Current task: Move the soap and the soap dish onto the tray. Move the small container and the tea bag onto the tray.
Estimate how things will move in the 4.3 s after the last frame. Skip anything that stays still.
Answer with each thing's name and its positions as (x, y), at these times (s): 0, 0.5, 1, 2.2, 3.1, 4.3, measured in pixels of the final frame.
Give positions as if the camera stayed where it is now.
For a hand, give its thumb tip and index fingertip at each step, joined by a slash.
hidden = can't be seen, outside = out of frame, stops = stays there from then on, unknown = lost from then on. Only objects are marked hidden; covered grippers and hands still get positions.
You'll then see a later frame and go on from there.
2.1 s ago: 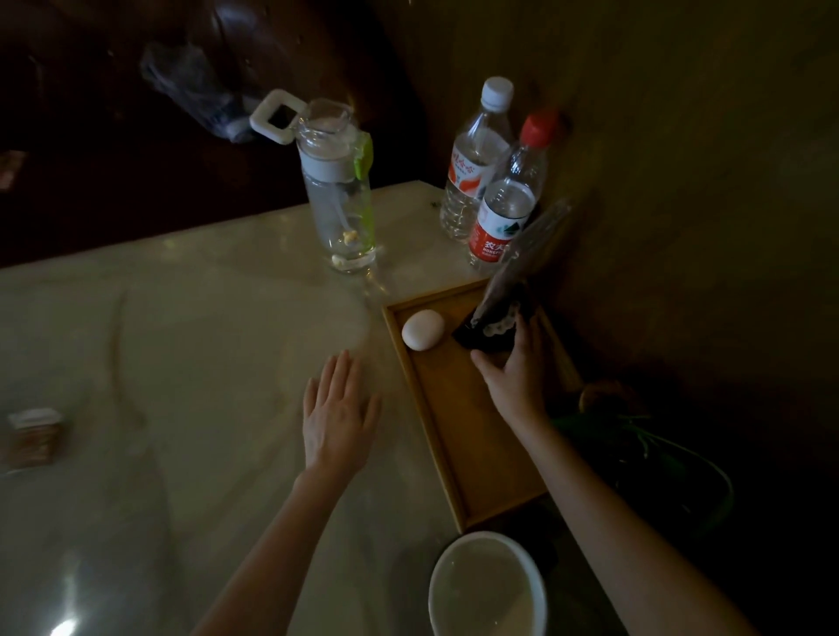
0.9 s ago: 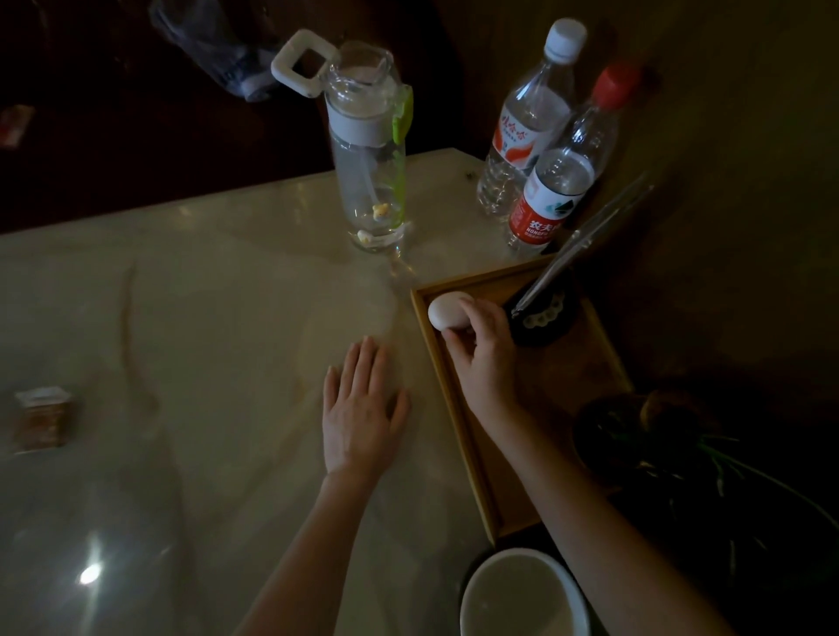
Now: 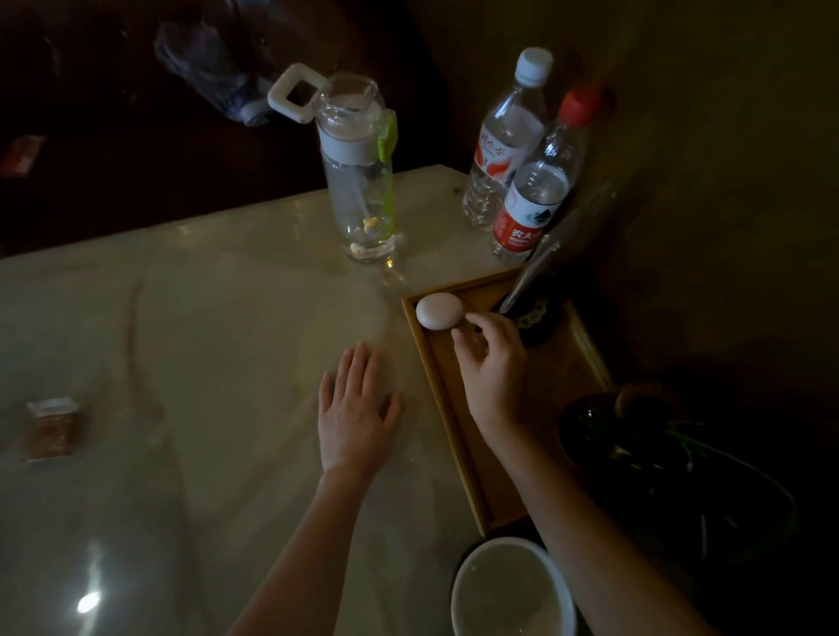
acrylic sign holder with black base: (537, 283) (536, 284) (540, 280) (529, 266) stops
left hand: (398, 390)/(373, 351) (398, 390)/(375, 351) (400, 389)/(374, 350) (399, 388)/(374, 350) (401, 389)/(376, 348) outside
right hand: (456, 329)/(467, 312) (483, 334)/(558, 302) (490, 328)/(558, 300) (475, 295)/(546, 288) (504, 319)/(553, 301) (27, 448)/(26, 373)

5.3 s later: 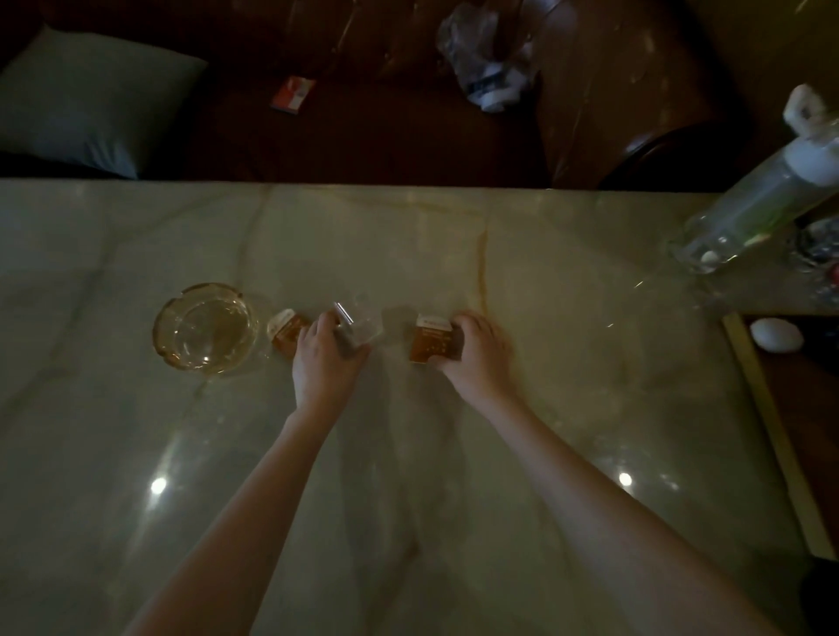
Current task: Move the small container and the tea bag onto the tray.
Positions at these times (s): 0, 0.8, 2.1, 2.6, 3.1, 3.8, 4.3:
small clear plastic container: (357, 324) (478, 352) outside (815, 371) stops
small brown packet with white top: (431, 340) (560, 355) outside outside outside outside outside
left hand: (365, 346)/(339, 329) (481, 380)/(448, 355) (829, 402)/(796, 369) (798, 411)/(776, 378) (822, 408)/(761, 362) (761, 417)/(714, 365) (758, 416)/(712, 366)
right hand: (429, 355)/(450, 322) (561, 354)/(569, 325) outside outside outside outside outside

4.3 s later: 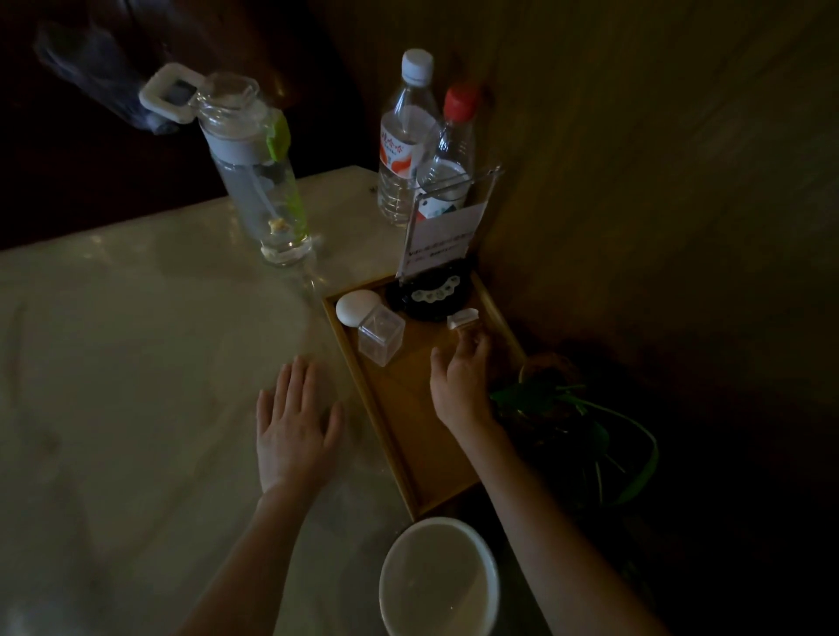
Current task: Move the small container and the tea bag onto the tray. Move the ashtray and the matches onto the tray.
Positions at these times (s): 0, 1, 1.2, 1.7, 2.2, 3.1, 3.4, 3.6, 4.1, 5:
left hand: (339, 402)/(308, 362) (335, 403)/(308, 361) (333, 401)/(308, 361) (334, 399)/(308, 362) (332, 399)/(307, 360) (330, 403)/(307, 359) (257, 451)/(240, 399) (86, 501)/(55, 435) outside outside
right hand: (435, 348)/(468, 324) (421, 349)/(421, 326) (388, 364)/(396, 327) (374, 362)/(390, 326) (364, 356)/(385, 334) (368, 389)/(376, 373) (286, 435)/(275, 379) (167, 473)/(144, 393) outside outside

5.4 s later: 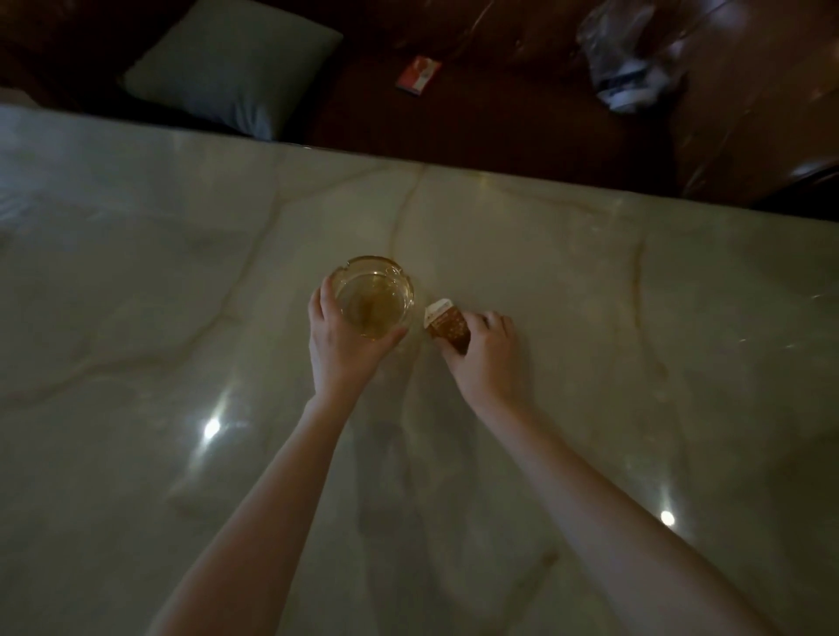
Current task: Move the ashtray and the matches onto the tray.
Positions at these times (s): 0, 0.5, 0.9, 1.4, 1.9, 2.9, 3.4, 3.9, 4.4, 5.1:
small brown packet with white top: (447, 324) (482, 329) (613, 335) outside outside outside outside outside outside outside
round amber glass ashtray: (371, 299) (384, 303) (482, 301) (745, 354) outside outside outside outside outside outside
left hand: (407, 325)/(329, 271) (423, 339)/(342, 284) (526, 362)/(452, 271) outside/(770, 322) outside outside outside outside outside outside
right hand: (438, 336)/(462, 318) (483, 341)/(491, 326) (614, 344)/(628, 328) outside outside outside outside outside outside outside

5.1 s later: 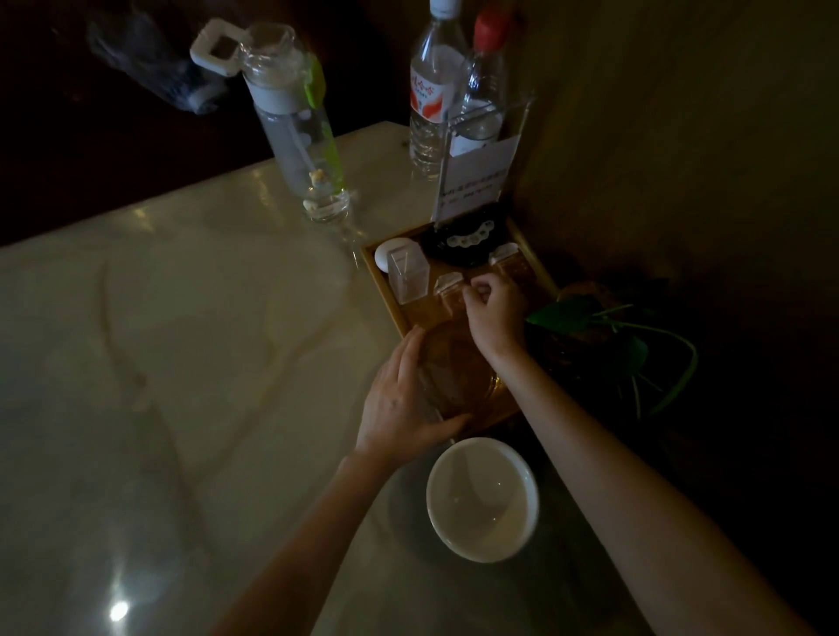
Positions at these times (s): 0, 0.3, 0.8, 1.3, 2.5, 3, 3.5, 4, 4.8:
small brown packet with white top: (454, 294) (452, 289) (447, 284) (441, 278) (450, 287) (450, 287) (450, 287) (450, 287) (443, 280)
round amber glass ashtray: (458, 367) (455, 369) (455, 369) (455, 369) (464, 366) (481, 369) (483, 367) (482, 366) (474, 367)
left hand: (472, 412)/(423, 325) (403, 388)/(382, 339) (396, 383)/(373, 337) stops
right hand: (467, 283)/(470, 278) (440, 309)/(443, 290) (446, 299)/(444, 284) (439, 290)/(444, 277) (496, 388)/(499, 386) (515, 391)/(517, 389) (520, 386)/(530, 384) (518, 386)/(527, 383) (438, 307)/(446, 280)

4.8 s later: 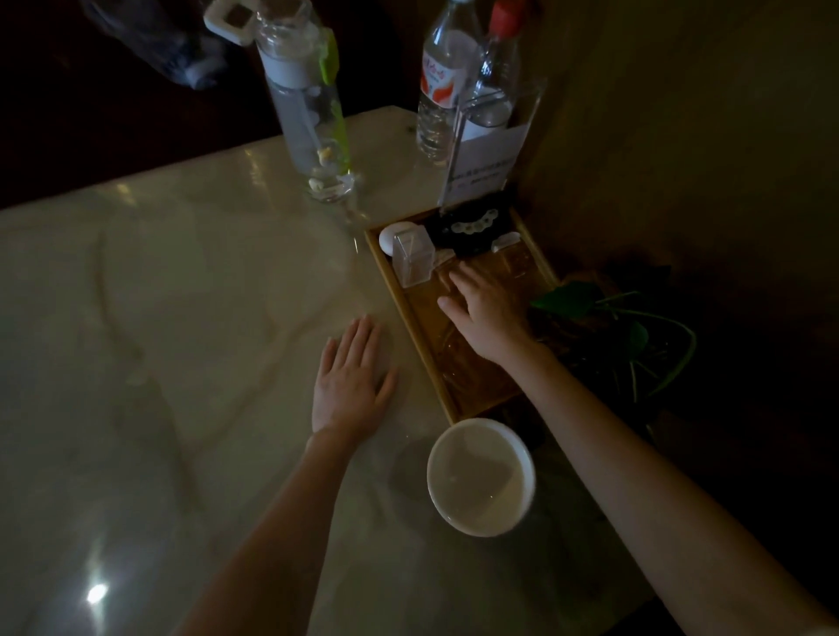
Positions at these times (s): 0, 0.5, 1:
right hand: (441, 292)/(449, 266) (427, 301)/(444, 271) (424, 301)/(441, 268)

